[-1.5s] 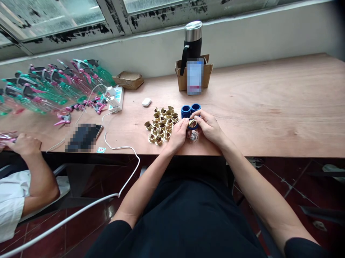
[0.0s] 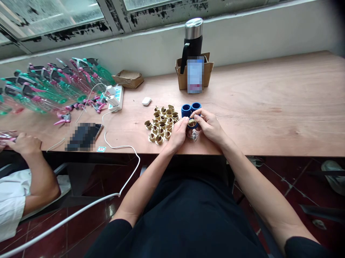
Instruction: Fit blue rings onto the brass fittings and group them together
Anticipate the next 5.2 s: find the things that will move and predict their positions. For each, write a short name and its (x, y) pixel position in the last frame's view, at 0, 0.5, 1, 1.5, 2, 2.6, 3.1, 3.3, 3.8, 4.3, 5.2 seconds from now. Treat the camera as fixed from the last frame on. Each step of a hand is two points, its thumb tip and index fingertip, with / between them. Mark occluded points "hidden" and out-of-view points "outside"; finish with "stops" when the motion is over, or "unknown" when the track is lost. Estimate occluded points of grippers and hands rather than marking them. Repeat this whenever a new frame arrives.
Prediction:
blue ring: (192, 127) (193, 128) (191, 127) (192, 127) (192, 127) (194, 123) (193, 124) (192, 123) (192, 117) (186, 119) (183, 120)
thin wire retaining ring: hidden hidden hidden hidden hidden hidden hidden hidden hidden (192, 134) (191, 126)
left hand: (189, 116)/(190, 126) (190, 117)/(190, 127) (189, 117)/(189, 126) (189, 116)/(191, 124) (189, 117)/(191, 125) (197, 124)/(193, 117) (201, 125)/(194, 118) (199, 123)/(194, 117) (193, 119)/(190, 114) (187, 117)/(185, 119) (185, 117)/(187, 120)
right hand: (193, 116)/(192, 119) (193, 117)/(192, 120) (194, 118)/(190, 121) (194, 116)/(191, 118) (194, 116)/(192, 119) (196, 114)/(194, 116) (195, 116)/(195, 118) (194, 115)/(195, 117) (195, 115)/(194, 114) (195, 132)/(196, 133) (192, 127)/(196, 129)

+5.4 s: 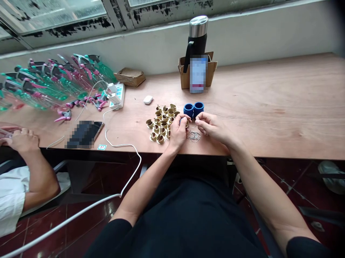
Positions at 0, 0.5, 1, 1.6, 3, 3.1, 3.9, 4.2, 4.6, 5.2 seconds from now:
blue ring: (184, 120) (186, 122) (186, 123) (183, 121) (185, 122) (185, 122) (185, 127) (185, 128) (185, 131) (188, 131)
left hand: (186, 117)/(190, 119) (193, 118)/(194, 124) (194, 118)/(193, 125) (190, 123)/(185, 117) unknown
right hand: (194, 121)/(198, 124) (198, 113)/(202, 118) (196, 118)/(195, 122) (198, 113)/(198, 120) (188, 126)/(192, 126) (188, 127)/(192, 127) (187, 127)/(191, 127) (186, 127)/(188, 127) (188, 125)/(190, 128) (188, 125)/(193, 130)

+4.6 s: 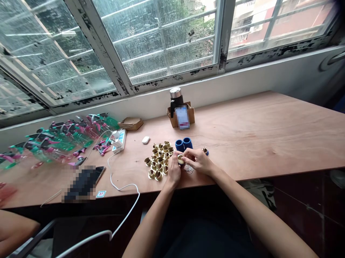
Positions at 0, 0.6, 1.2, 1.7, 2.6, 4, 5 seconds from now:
brass fitting: (181, 161) (184, 160) (184, 159) (183, 155) (182, 155) (186, 159) (208, 138)
blue ring: (181, 164) (184, 164) (185, 162) (181, 154) (179, 154) (185, 162) (208, 141)
left hand: (175, 151)/(184, 156) (180, 152)/(184, 160) (183, 152)/(186, 159) (183, 152)/(183, 152) (183, 153)/(182, 152) (194, 163)/(187, 160) (182, 154)/(181, 152)
right hand: (182, 159)/(185, 161) (182, 159)/(188, 162) (184, 157)/(190, 161) (184, 154)/(188, 158) (184, 156)/(184, 158) (187, 161)/(186, 161) (208, 137)/(207, 139)

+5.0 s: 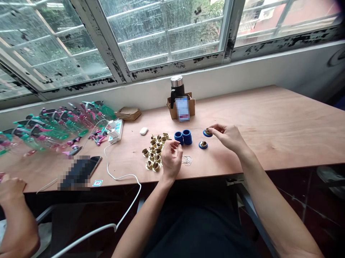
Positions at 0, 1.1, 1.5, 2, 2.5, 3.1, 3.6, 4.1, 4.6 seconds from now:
brass fitting: (208, 131) (212, 137) stops
blue ring: (208, 134) (212, 140) (213, 143) stops
brass fitting: hidden (170, 143) (180, 143) (180, 146) stops
blue ring: hidden (186, 132) (187, 132) (187, 133) (187, 130) (183, 140) (185, 140) (185, 144) (184, 144)
left hand: (180, 146)/(180, 144) (174, 144)/(173, 140) (184, 146)/(180, 139) (184, 148)/(184, 142) (185, 148)/(184, 141) (186, 148)/(181, 139) (185, 148)/(184, 140) (186, 149)/(181, 140) (186, 149)/(181, 140)
right hand: (208, 130)/(207, 132) (194, 138)/(192, 132) (190, 143)/(184, 133) (190, 142)/(187, 133) (190, 139)/(188, 133) (185, 148)/(186, 147) (185, 147)/(188, 147) (185, 149)/(184, 142) (184, 148)/(184, 141)

